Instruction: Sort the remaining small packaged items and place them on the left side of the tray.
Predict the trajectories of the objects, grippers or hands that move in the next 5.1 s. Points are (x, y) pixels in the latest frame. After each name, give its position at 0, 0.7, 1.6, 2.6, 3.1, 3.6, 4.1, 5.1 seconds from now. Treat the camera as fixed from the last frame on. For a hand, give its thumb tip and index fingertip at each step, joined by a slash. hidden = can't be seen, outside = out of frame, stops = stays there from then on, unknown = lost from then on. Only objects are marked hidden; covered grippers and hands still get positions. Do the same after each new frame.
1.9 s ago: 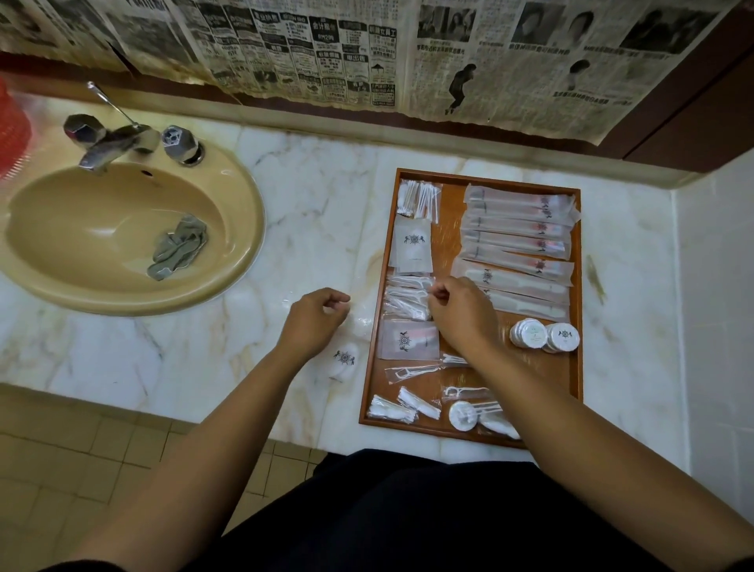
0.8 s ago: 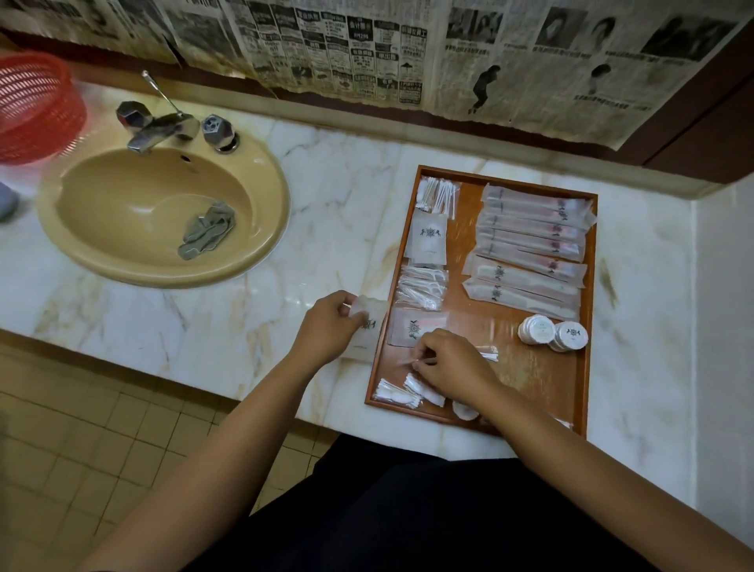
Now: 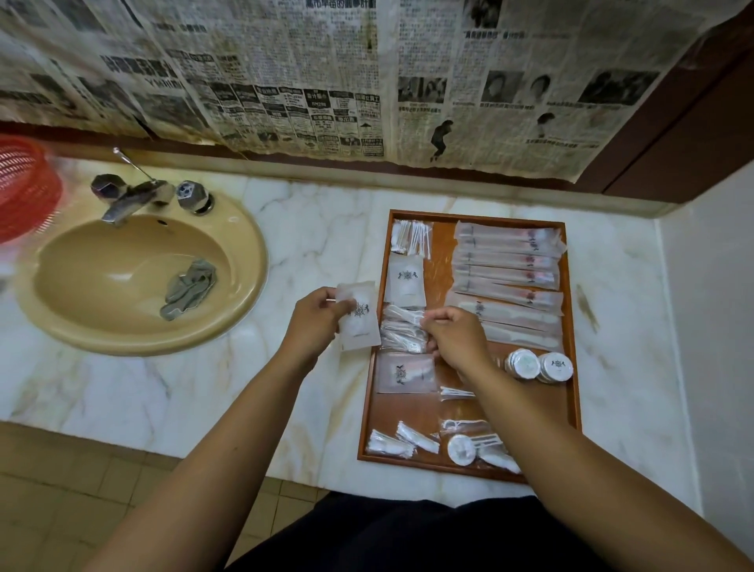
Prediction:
frosted cotton pad sachet: (358, 315) (402, 302) (438, 282) stops
wrapped floss pick: (464, 425) (464, 425) (464, 425) (464, 425) (461, 425) (437, 350) (432, 330) (396, 320)
clear cotton swab packet: (457, 393) (457, 393) (457, 393) (457, 393) (470, 394) (402, 322) (383, 301) (373, 294)
left hand: (352, 302)/(350, 302) (391, 287)/(392, 290) (403, 294)/(405, 274) (438, 355)/(441, 350) (457, 390)/(455, 384) (397, 327)/(390, 326) (383, 316)/(376, 317) (374, 311)/(365, 309)
right hand: (426, 321)/(423, 320) (413, 298)/(418, 293) (441, 280)/(450, 280) (467, 374)/(460, 369) (474, 426)/(464, 411) (446, 364)/(443, 350) (442, 327)/(428, 327) (407, 315)/(400, 315)

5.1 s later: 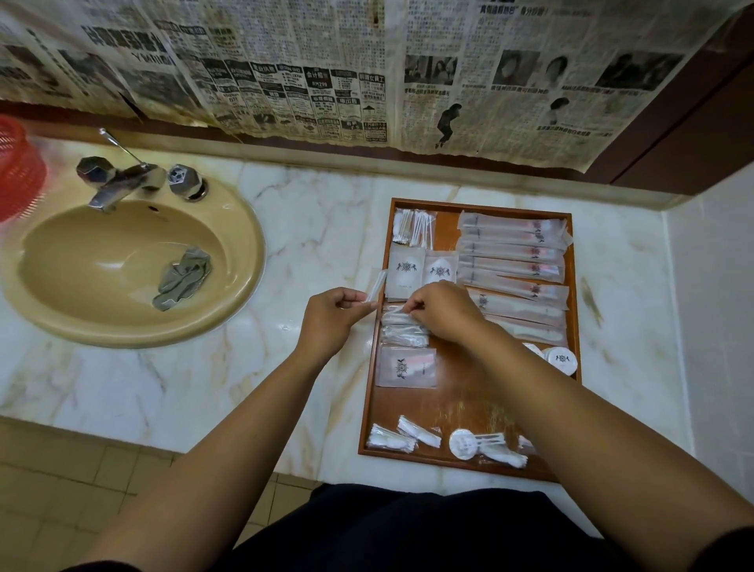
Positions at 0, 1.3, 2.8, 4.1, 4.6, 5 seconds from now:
clear cotton swab packet: (376, 287) (410, 224) hidden hidden hidden hidden
clear cotton swab packet: (490, 439) (490, 439) (490, 439) (410, 267) (430, 222) (429, 226)
clear cotton swab packet: (527, 445) (527, 445) (528, 441) (460, 273) (445, 224) (442, 229)
left hand: (376, 304)/(367, 302) (399, 220)/(400, 216) (477, 420)/(474, 411) (413, 263)/(413, 267) (426, 207)/(423, 220) (426, 221)/(415, 217)
right hand: (410, 308)/(402, 308) (444, 219)/(449, 227) (527, 436)/(521, 423) (458, 277)/(460, 276) (448, 220)/(455, 220) (442, 223)/(450, 225)

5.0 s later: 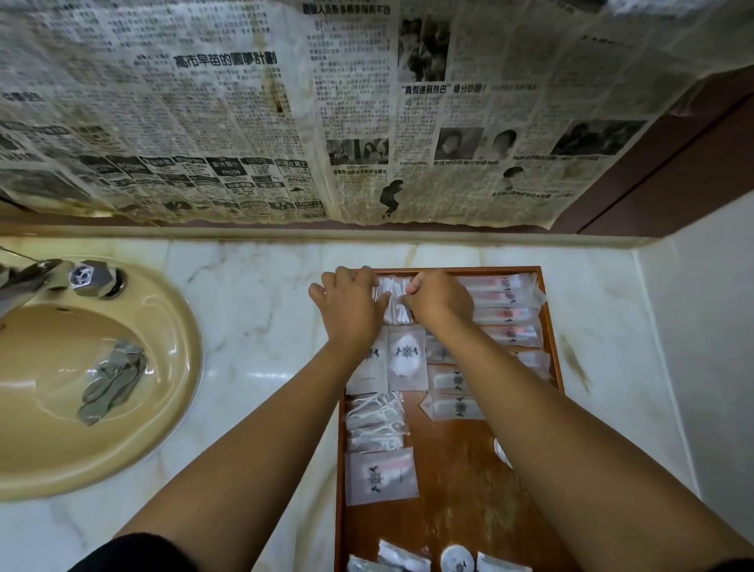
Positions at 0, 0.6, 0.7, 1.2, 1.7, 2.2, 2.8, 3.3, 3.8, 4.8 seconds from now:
round white wrapped soap: (457, 560) (457, 560) (457, 560) (457, 560) (457, 540) (530, 453) hidden hidden hidden hidden
small white rolled packet: (503, 565) (503, 565) (503, 565) (495, 564) (509, 531) (586, 504) (626, 514) (614, 492) (462, 398) (357, 298)
left hand: (384, 295)/(371, 291) (425, 354)/(426, 344) (444, 395)/(447, 386) outside/(463, 554) (461, 552)/(471, 533) (542, 457)/(541, 443) (569, 443)/(560, 429) (563, 436)/(563, 423) (344, 387)/(338, 356) (341, 384)/(345, 360)
right hand: (402, 294)/(412, 296) (503, 371)/(505, 368) (527, 416)/(529, 411) outside/(491, 557) (504, 543)/(515, 544) (593, 508)/(600, 501) (635, 518)/(639, 511) (642, 495)/(632, 489) (479, 389)/(481, 378) (367, 290)/(360, 281)

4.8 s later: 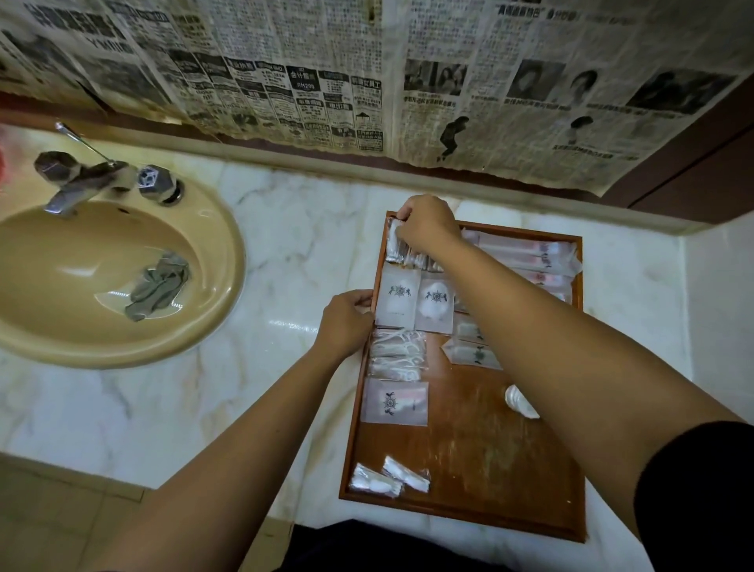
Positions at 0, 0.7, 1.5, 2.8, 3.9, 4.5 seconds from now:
small white rolled packet: (406, 474) (406, 474) (409, 471) (419, 278) (396, 242) hidden
small white rolled packet: (376, 480) (376, 480) (384, 487) (379, 277) (376, 245) (399, 236)
left hand: (371, 314)/(377, 294) (391, 392)/(396, 374) (368, 475)/(374, 472) (386, 273)/(379, 280) (375, 237)/(368, 239) (389, 234)/(396, 233)
right hand: (409, 232)/(402, 223) (412, 386)/(406, 380) (426, 480)/(415, 471) (420, 267)/(430, 265) (401, 229)/(395, 223) (399, 241)/(401, 240)

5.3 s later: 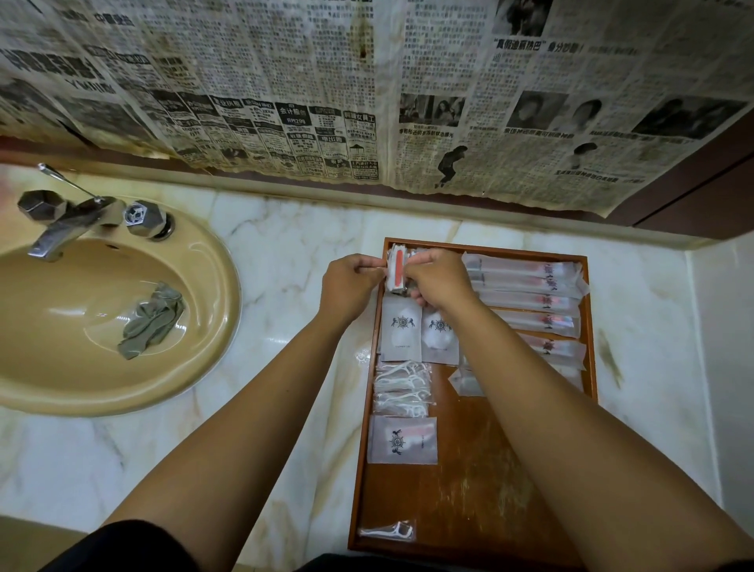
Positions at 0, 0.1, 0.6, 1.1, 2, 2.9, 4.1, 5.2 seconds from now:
small white rolled packet: (390, 269) (395, 268) (396, 268) (395, 269) (398, 268) (408, 258) stops
clear packet with orange nail file: (399, 268) (410, 265) (415, 264) (409, 266) hidden hidden hidden hidden
wrapped floss pick: (388, 532) (388, 532) (388, 532) (388, 532) (388, 532) (388, 532) (389, 491) (402, 380)
left hand: (382, 271)/(384, 266) (381, 276)/(381, 270) (389, 272)/(386, 252) (393, 273)/(388, 251) (391, 274)/(388, 255) (367, 391)/(380, 372) (367, 403)/(379, 377) (381, 393)/(379, 377)
right hand: (408, 268)/(406, 262) (416, 264)/(417, 257) (429, 260)/(423, 253) (416, 262)/(412, 261) (413, 269)/(407, 257) (410, 482)/(401, 460) (410, 500)/(402, 496) (419, 402)/(415, 391)

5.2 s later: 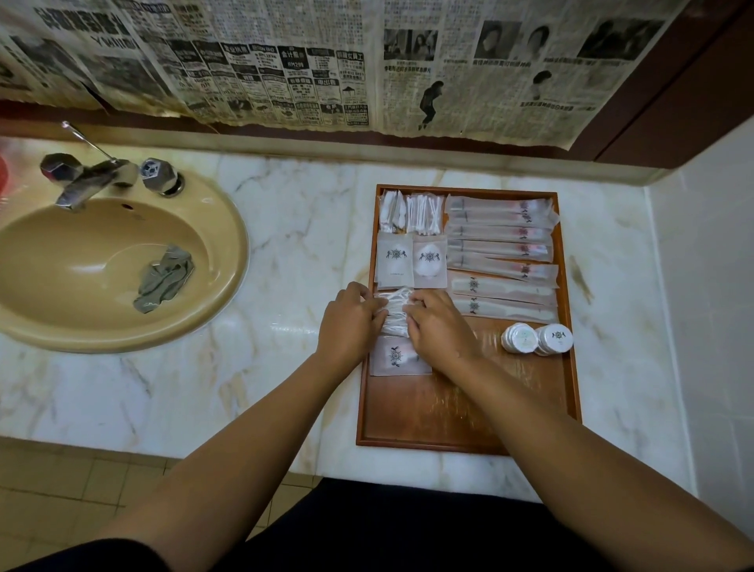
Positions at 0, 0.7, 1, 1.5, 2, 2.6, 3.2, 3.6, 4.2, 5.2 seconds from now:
wooden tray: (468, 315) (468, 315) (468, 315) (465, 316) (467, 314) (477, 303) stops
stack of round white soaps: (520, 339) (520, 339) (520, 339) (520, 339) (520, 339) (520, 339) (529, 327) stops
left hand: (380, 313)/(377, 302) (380, 309)/(379, 301) (382, 309)/(382, 295) (397, 348)/(375, 309) (405, 376)/(377, 335) (427, 359)/(406, 313) (537, 333)/(533, 329) (549, 344)/(539, 309) (539, 334)/(538, 326) (540, 333)/(530, 326)
right hand: (414, 320)/(409, 312) (401, 321)/(398, 303) (404, 318)/(401, 298) (529, 377)/(566, 344) (534, 396)/(583, 373) (541, 381)/(587, 353) (550, 337)/(557, 306) (546, 350)/(558, 310) (541, 338)/(543, 322) (555, 336)/(555, 309)

